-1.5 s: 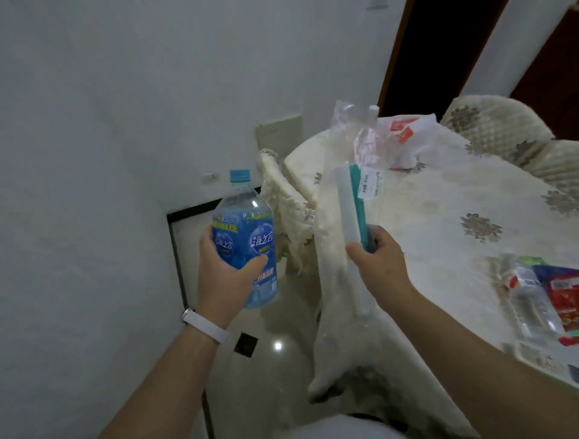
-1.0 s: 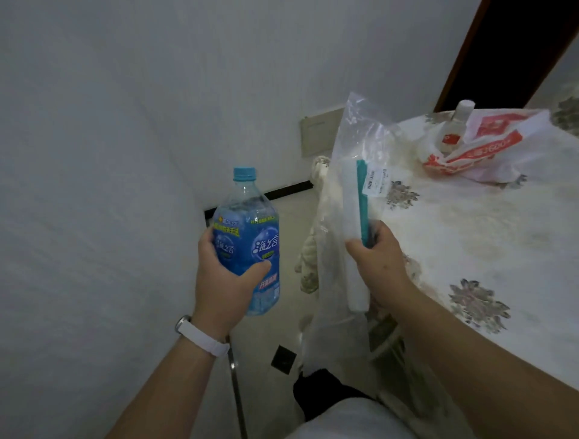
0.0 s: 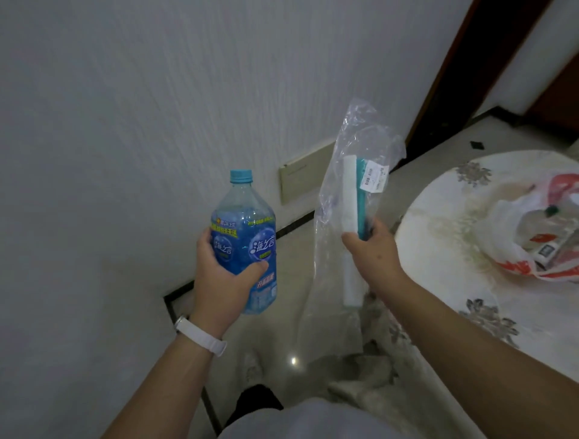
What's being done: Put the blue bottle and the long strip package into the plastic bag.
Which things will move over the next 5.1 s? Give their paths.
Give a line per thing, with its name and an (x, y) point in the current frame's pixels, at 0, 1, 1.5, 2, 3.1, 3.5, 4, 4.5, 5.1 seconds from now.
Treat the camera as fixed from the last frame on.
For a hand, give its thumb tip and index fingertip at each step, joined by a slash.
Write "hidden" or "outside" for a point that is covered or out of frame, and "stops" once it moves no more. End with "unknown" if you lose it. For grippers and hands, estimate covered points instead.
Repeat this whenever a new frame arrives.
large blue bottle with light blue cap: (244, 243) (342, 96) (472, 77) (563, 106) outside outside stops
long white and teal strip in clear wrapper: (355, 226) (405, 134) (533, 125) outside outside (578, 179) outside outside outside
white plastic bag with red print: (534, 231) (534, 231) (534, 231) (534, 231) (534, 231) (534, 231) (534, 231) (540, 246) outside
left hand: (268, 265)/(229, 228) (339, 120)/(342, 83) (464, 94)/(473, 68) (541, 112)/(575, 99) (559, 184)/outside (560, 179)/outside outside outside outside
right hand: (344, 232)/(355, 221) (396, 136)/(403, 137) (519, 127)/(530, 130) outside outside (577, 163)/(572, 177) outside outside outside

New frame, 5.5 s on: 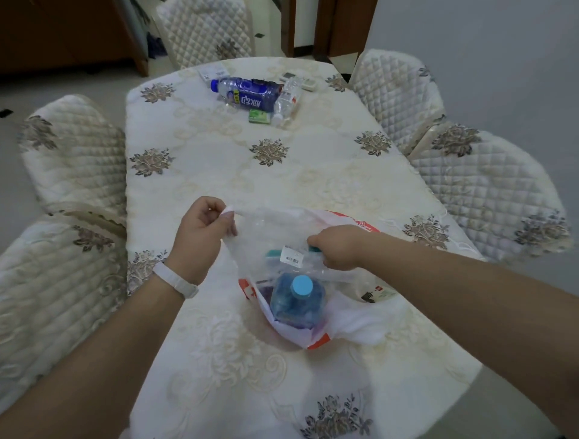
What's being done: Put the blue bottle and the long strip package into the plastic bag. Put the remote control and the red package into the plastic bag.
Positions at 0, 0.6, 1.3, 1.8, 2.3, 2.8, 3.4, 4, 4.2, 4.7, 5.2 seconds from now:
long white and teal strip in clear wrapper: (308, 258) (304, 239) (327, 239) (327, 239) (327, 239) hidden hidden hidden hidden hidden hidden
white plastic bag with red print: (308, 279) (306, 273) (314, 268) stops
left hand: (228, 211)/(228, 212) (225, 191)/(231, 195) (285, 252)/(286, 223) (473, 332)/(469, 298) outside outside outside outside/(565, 77) (564, 70)/(546, 64) (476, 28)/(464, 24) (422, 4)/outside
right hand: (327, 253)/(313, 249) (323, 235)/(315, 232) (369, 275)/(373, 251) (525, 325)/(514, 294) outside outside outside outside outside/(569, 55) (498, 19)/(489, 14) outside

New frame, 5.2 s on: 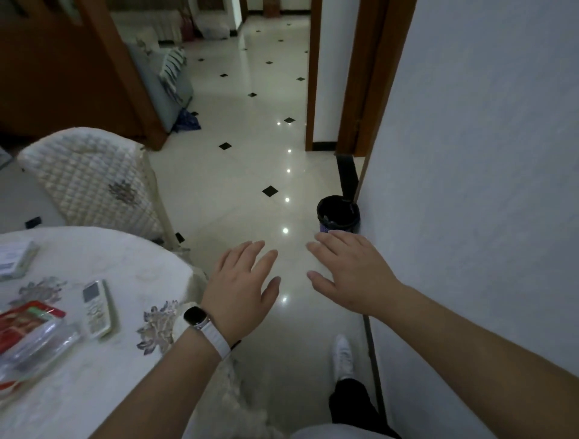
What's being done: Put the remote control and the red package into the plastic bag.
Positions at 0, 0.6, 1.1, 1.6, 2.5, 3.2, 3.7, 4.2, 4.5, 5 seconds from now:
white remote control: (97, 308) (97, 308) (97, 308) (97, 308) (97, 308) (95, 303) (99, 309) (92, 301) (86, 255) (114, 223)
red food packet: (25, 324) (25, 324) (25, 324) (25, 324) (25, 324) (3, 331) (18, 333) outside (15, 249) (48, 211)
left hand: (273, 279)/(269, 256) (240, 174)/(229, 166) (165, 159)/(157, 155) (96, 180)/(83, 178) (75, 241)/(69, 265) (100, 294)/(84, 324) (100, 301)/(96, 315) (101, 293)/(97, 296) (85, 252)/(81, 255) (115, 219)/(111, 223)
right hand: (312, 272)/(313, 246) (271, 167)/(264, 159) (195, 150)/(189, 145) (114, 159)/(107, 159) (54, 204)/(41, 220) (13, 305)/outside (20, 316)/(5, 324) (6, 282)/outside (19, 233)/outside (55, 193)/(35, 193)

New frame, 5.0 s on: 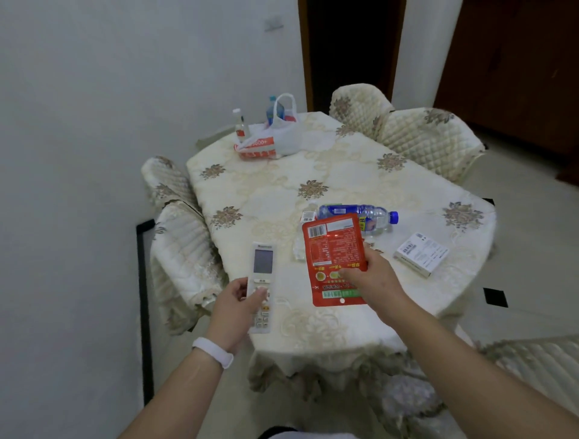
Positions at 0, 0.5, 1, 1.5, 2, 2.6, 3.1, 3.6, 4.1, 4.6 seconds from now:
white remote control: (261, 287) (143, 309) (36, 306) (47, 263) (91, 195) (100, 152) (117, 131) (149, 98) (199, 92) (238, 83)
red food packet: (337, 260) (209, 264) (82, 259) (94, 222) (123, 174) (120, 137) (136, 123) (168, 96) (210, 95) (232, 88)
left hand: (262, 289)/(262, 284) (139, 311)/(139, 304) (22, 306)/(21, 301) (40, 259)/(43, 259) (85, 194)/(87, 192) (93, 150)/(96, 148) (112, 129)/(114, 127) (145, 98)/(147, 95) (194, 92)/(197, 89) (234, 84)/(237, 81)
right hand: (337, 267)/(340, 252) (202, 272)/(204, 259) (70, 263)/(66, 255) (86, 222)/(85, 216) (116, 171)/(119, 166) (112, 134)/(114, 131) (130, 120)/(132, 117) (162, 93)/(165, 91) (203, 93)/(207, 91) (227, 86)/(231, 83)

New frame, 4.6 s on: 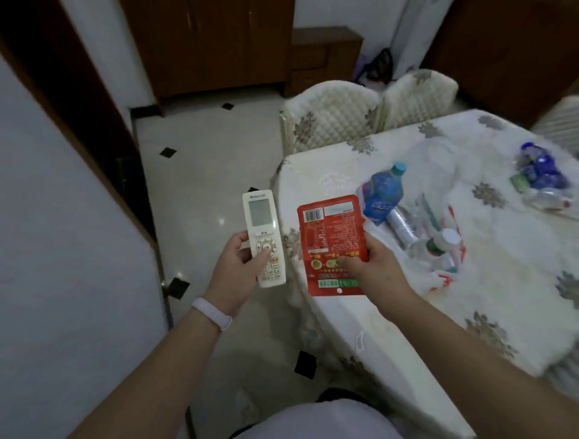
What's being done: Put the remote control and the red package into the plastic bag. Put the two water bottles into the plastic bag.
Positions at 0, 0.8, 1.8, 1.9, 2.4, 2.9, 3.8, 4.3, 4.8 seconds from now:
white remote control: (264, 238) (414, 203) (395, 236) (394, 237) (405, 230) hidden hidden hidden hidden
red food packet: (333, 245) (502, 206) (410, 216) (407, 218) (416, 219) (416, 219) (416, 219) hidden hidden
left hand: (267, 250)/(262, 236) (409, 212)/(412, 200) (399, 232)/(406, 227) (395, 234)/(400, 228) (403, 224)/(409, 217) (415, 246)/(437, 228) outside outside outside
right hand: (338, 254)/(338, 237) (503, 212)/(513, 204) (424, 214)/(427, 210) (420, 214)/(426, 210) (457, 216)/(459, 219) (473, 260)/(485, 266) outside outside outside

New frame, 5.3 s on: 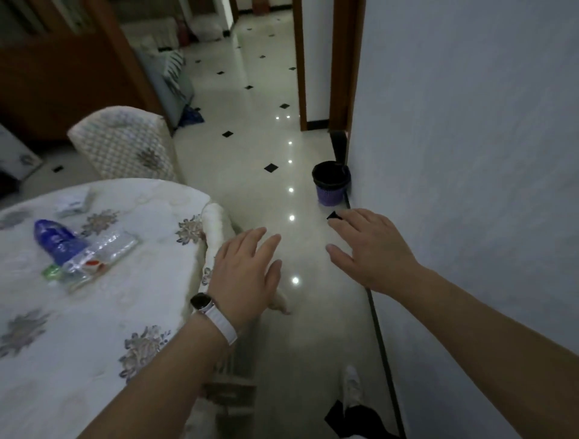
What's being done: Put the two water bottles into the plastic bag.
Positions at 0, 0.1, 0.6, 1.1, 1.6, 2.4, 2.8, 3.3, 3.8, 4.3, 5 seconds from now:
clear water bottle with red and white label: (100, 259) (100, 259) (100, 259) (100, 259) (100, 259) (100, 259) (100, 259) (95, 261) (99, 267) (115, 255) (118, 229)
water bottle with dark blue label and cap: (60, 241) (60, 241) (60, 241) (60, 241) (60, 241) (60, 241) (60, 241) (60, 241) (57, 250) (80, 239) (105, 216)
left hand: (275, 261)/(273, 240) (270, 237)/(265, 219) (251, 169)/(242, 156) (219, 121)/(212, 113) (171, 125)/(164, 122) (120, 144)/(106, 150) (98, 196)/(89, 212) (94, 232)/(87, 254) (102, 238)/(101, 252) (114, 228)/(114, 238) (117, 201)/(114, 210)
right hand: (332, 246)/(335, 224) (320, 218)/(321, 201) (282, 154)/(280, 144) (243, 110)/(244, 107) (189, 110)/(187, 108) (126, 122)/(120, 130) (91, 156)/(87, 169) (57, 208)/(59, 215) (30, 240)/(42, 237) (55, 233)/(44, 249) (98, 205)/(76, 222)

